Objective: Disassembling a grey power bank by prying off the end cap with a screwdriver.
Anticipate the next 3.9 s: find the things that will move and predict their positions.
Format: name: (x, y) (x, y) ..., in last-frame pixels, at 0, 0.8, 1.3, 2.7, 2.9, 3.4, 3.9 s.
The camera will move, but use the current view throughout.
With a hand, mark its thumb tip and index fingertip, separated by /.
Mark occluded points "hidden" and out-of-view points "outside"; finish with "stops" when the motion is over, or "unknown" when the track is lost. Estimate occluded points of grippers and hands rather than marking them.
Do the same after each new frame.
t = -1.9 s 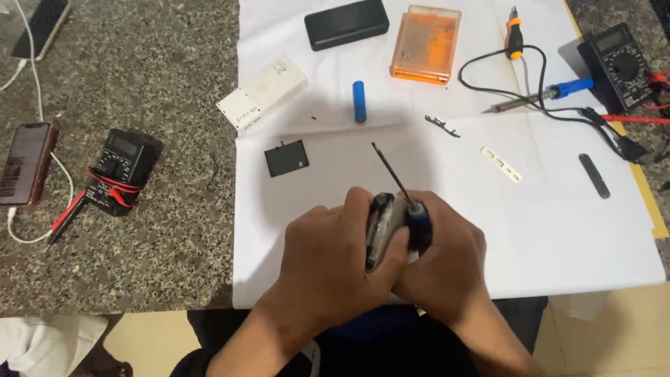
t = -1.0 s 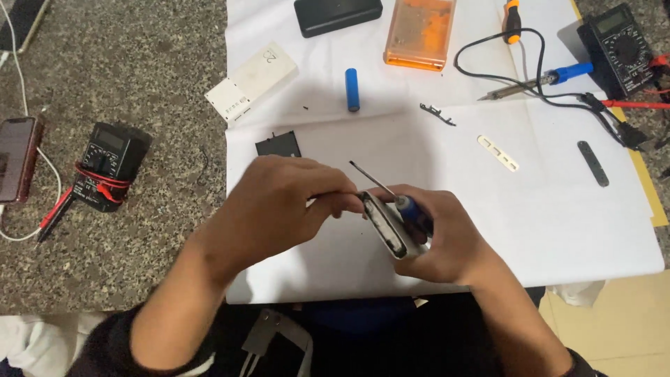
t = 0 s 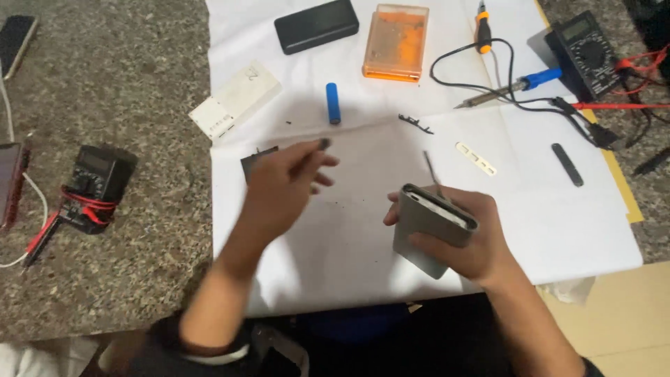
grey power bank: (430, 230) (454, 232) (413, 214) (343, 193) (351, 194) (365, 201) (367, 200)
blue-handled screwdriver: (441, 195) (495, 233) (466, 207) (455, 225) (431, 231) (432, 232) (421, 233)
short black plastic strip: (323, 145) (419, 110) stops
left hand: (326, 154)/(332, 148) (468, 245)/(464, 205) (426, 210)/(414, 193) (356, 191)/(329, 160) (365, 190)/(337, 164) (367, 204)/(350, 167) (372, 208)/(350, 168)
right hand: (406, 239)/(398, 211) (439, 233)/(457, 225) (421, 207)/(413, 176) (449, 247)/(444, 198) (430, 259)/(422, 208) (434, 259)/(419, 209) (420, 253)/(410, 208)

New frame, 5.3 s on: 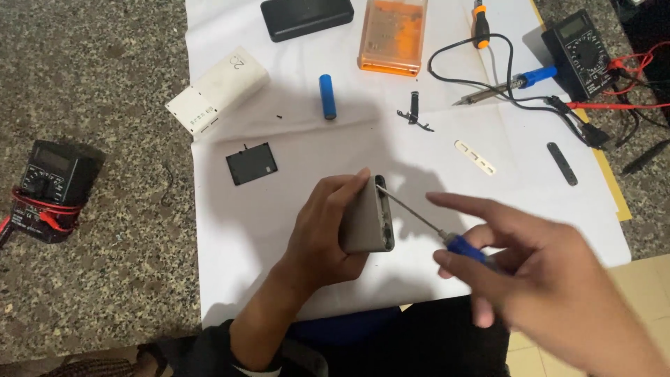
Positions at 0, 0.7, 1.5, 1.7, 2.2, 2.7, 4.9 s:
grey power bank: (366, 216) (360, 211) (355, 203) (350, 205) (361, 205) (346, 206) (335, 212)
blue-handled screwdriver: (446, 238) (446, 204) (408, 239) (422, 222) (417, 187) (411, 150) hidden
left hand: (368, 228)/(363, 175) (362, 225)/(355, 173) (359, 218)/(340, 165) (352, 220)/(337, 166) (362, 220)/(348, 168) (354, 220)/(337, 167) (346, 218)/(328, 169)
right hand: (441, 262)/(428, 202) (436, 243)/(414, 213) (412, 253)/(413, 214) (433, 251)/(438, 217) unknown

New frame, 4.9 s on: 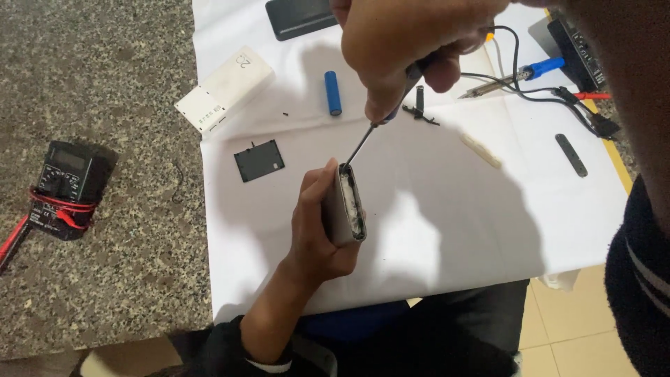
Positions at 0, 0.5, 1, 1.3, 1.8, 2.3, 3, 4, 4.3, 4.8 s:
grey power bank: (342, 206) (344, 206) (292, 191) (324, 183) (347, 198) (352, 204) (363, 212) (355, 205) (351, 208) (348, 208)
blue-handled screwdriver: hidden hidden (501, 108) (448, 248) (462, 259) (474, 262) (474, 256) (439, 268) (427, 277) (418, 280)
left hand: (353, 211)/(334, 163) (352, 211)/(334, 165) (290, 170)/(247, 133) (265, 153)/(293, 148) (292, 173)/(341, 175) (296, 178)/(344, 177) (322, 177)/(329, 174) (336, 175)/(345, 169) (342, 182)/(364, 164) (342, 187)/(360, 168)

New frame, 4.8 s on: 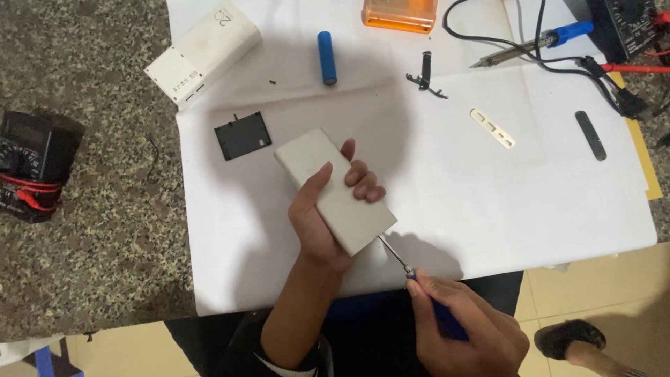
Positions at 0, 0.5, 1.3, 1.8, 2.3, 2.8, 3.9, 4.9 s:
grey power bank: (336, 192) (335, 193) (333, 189) (326, 181) (330, 202) (333, 214) (346, 225) (323, 227)
blue-handled screwdriver: (410, 273) (409, 274) (409, 269) (432, 258) (479, 307) (484, 310) (502, 304) (511, 294)
left hand: (329, 168)/(351, 146) (331, 173)/(349, 149) (333, 174)/(345, 150) (297, 146)/(332, 136) (256, 154)/(327, 163) (259, 165)/(331, 174) (266, 167)/(346, 167) (248, 179)/(322, 169)
right hand: (412, 272)/(420, 279) (410, 274)/(419, 277) (411, 269)/(418, 273) (441, 269)/(449, 262) (494, 319)/(502, 302) (496, 335)/(507, 304) (519, 337)/(531, 296) (579, 329)/(537, 307)

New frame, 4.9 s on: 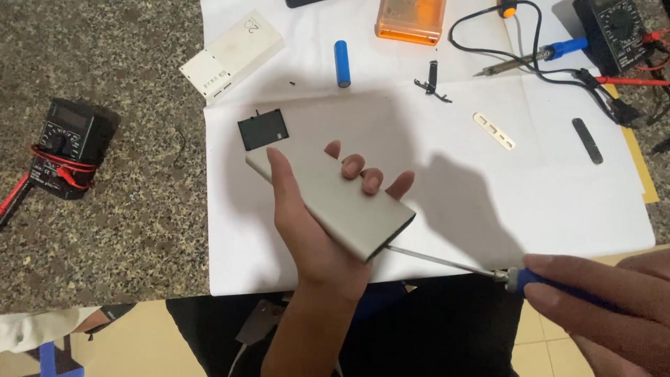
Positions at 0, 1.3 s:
blue-handled screwdriver: (507, 276) (466, 262)
left hand: (270, 155)/(334, 151) (290, 165)/(344, 164)
right hand: (572, 310)/(531, 285) (521, 273)/(471, 266)

